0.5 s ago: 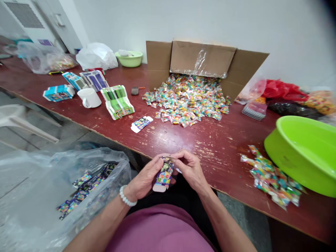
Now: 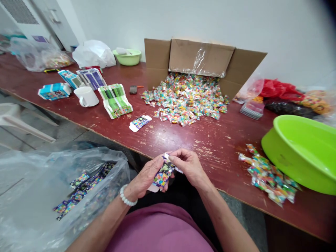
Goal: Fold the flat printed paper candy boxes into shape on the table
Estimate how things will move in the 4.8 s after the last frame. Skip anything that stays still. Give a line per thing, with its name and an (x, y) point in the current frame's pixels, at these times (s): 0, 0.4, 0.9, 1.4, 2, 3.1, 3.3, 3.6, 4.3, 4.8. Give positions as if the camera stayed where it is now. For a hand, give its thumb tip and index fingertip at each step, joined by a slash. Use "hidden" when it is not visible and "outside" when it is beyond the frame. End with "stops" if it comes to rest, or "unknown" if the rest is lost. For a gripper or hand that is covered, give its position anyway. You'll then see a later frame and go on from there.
left hand: (165, 158)/(173, 154) (166, 159)/(172, 154) (163, 156)/(163, 153) (163, 159)/(158, 153) (163, 158)/(159, 157) (161, 159)/(164, 150) (161, 160)/(163, 149) (162, 159)/(163, 148) (160, 160)/(158, 157) (161, 159)/(159, 157)
right hand: (169, 157)/(170, 160) (171, 156)/(171, 159) (169, 159)/(172, 158) (170, 157)/(171, 159) (169, 160)/(168, 160) (167, 156)/(168, 158) (167, 155)/(167, 157) (167, 155)/(169, 157) (167, 152)/(167, 157) (166, 154)/(165, 153)

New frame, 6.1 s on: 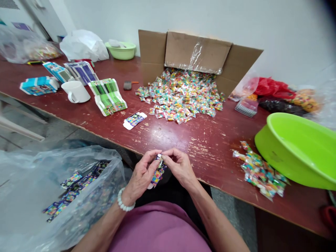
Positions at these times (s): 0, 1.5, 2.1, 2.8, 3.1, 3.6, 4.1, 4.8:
dark purple printed candy box: (158, 173) (156, 182) (161, 175) (154, 194) (143, 198) (156, 165) (152, 171) (150, 173)
left hand: (160, 161)/(161, 153) (163, 169)/(160, 149) (168, 165)/(171, 162) (154, 192)/(157, 179) (142, 204)/(147, 195) (161, 171)/(163, 165) (153, 154)/(161, 160) (153, 152)/(160, 159)
right hand: (163, 157)/(161, 158) (154, 183)/(158, 161) (164, 171)/(158, 158) (173, 124)/(174, 117) (179, 126)/(176, 125) (164, 157)/(163, 155) (165, 157)/(167, 152) (157, 165)/(154, 165)

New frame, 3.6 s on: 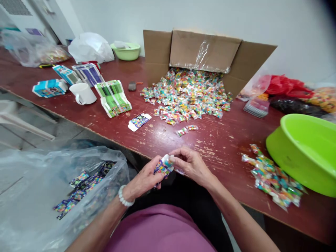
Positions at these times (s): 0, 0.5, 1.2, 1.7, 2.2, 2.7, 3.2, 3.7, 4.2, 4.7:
dark purple printed candy box: (161, 169) (157, 175) (156, 177) (157, 176) (150, 172) hidden hidden hidden hidden hidden
dark purple printed candy box: (140, 121) (140, 121) (140, 121) (140, 121) (140, 121) (140, 121) (141, 121) (156, 136) (168, 148) (167, 145)
left hand: (167, 175)/(169, 168) (158, 158)/(167, 163) (158, 155)/(165, 163) (157, 154)/(169, 157) (148, 155)/(154, 152) (91, 156)/(98, 156) (141, 126)/(133, 122) (154, 144)/(146, 135) (166, 152)/(162, 147) (166, 146)/(164, 153)
right hand: (170, 160)/(169, 158) (171, 161)/(172, 156) (163, 169)/(159, 169) (160, 164)/(162, 166) (151, 181)/(149, 158) (169, 154)/(172, 142) (173, 153)/(171, 150) (174, 147)/(175, 141) (174, 141)/(175, 137) (170, 144)/(170, 141)

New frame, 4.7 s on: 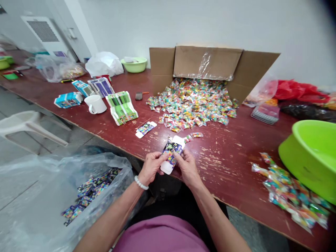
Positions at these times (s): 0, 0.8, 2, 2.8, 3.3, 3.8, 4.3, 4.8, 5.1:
dark purple printed candy box: (171, 153) (156, 146) (170, 178) (167, 188) (174, 170) (175, 166) (175, 181) (175, 185) (172, 184)
left hand: (171, 154)/(168, 161) (154, 146)/(153, 149) (174, 181)/(179, 180) (180, 197)/(176, 193) (181, 176)/(176, 167) (177, 173)/(166, 150) (174, 170)/(175, 162) (173, 168)/(181, 171) (171, 165)/(182, 173)
right hand: (174, 152)/(175, 148) (181, 151)/(187, 142) (175, 176)/(170, 167) (176, 184)/(181, 186) (181, 162)/(182, 172) (179, 165)/(183, 154) (181, 163)/(182, 162) (182, 167)/(178, 168) (179, 173)/(177, 174)

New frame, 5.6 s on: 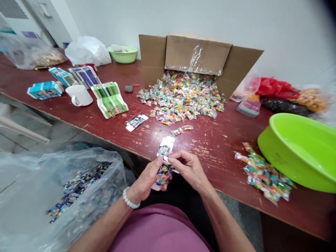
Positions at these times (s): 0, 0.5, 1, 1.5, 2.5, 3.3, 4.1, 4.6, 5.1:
dark purple printed candy box: (163, 174) (162, 174) (159, 174) (153, 179) (163, 173) (158, 172) (155, 173) (150, 168) (82, 170)
small clear candy packet: (177, 131) (177, 131) (177, 131) (176, 132) (166, 159) hidden hidden hidden hidden
left hand: (162, 157)/(173, 165) (164, 158)/(173, 167) (160, 157)/(168, 154) (159, 174)/(156, 168) (165, 181)/(169, 166) (160, 157)/(168, 161) (155, 152)/(165, 164) (150, 154)/(153, 151) (95, 164)/(93, 161)
right hand: (169, 159)/(169, 162) (168, 162)/(167, 164) (167, 163)/(163, 164) (177, 133)/(174, 130) (172, 153)/(171, 157) (163, 160)/(161, 155) (160, 158)/(160, 161) (149, 181)/(148, 152) (153, 167)/(160, 140)

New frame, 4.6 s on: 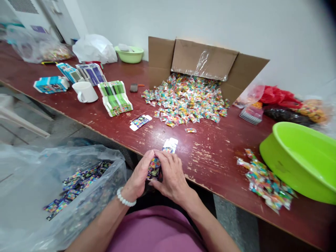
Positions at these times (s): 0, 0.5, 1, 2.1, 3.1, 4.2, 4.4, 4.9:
dark purple printed candy box: (154, 168) (86, 166) hidden hidden hidden hidden hidden hidden
dark purple printed candy box: (170, 147) (166, 151) (162, 161) (154, 181) (162, 174) (162, 175) (159, 176) (157, 184)
left hand: (155, 154)/(157, 152) (99, 161)/(96, 158) (156, 168)/(158, 171) (164, 183)/(164, 181) (164, 164)/(163, 161) (164, 157)/(171, 162) (160, 154)/(169, 158) (163, 175)/(164, 170)
right hand: (152, 181)/(153, 152) (156, 167)/(164, 141) (160, 176)/(164, 150) (160, 176)/(164, 173) (168, 159)/(167, 163) (166, 160)/(169, 163) (164, 167)/(163, 167) (189, 129)/(191, 127)

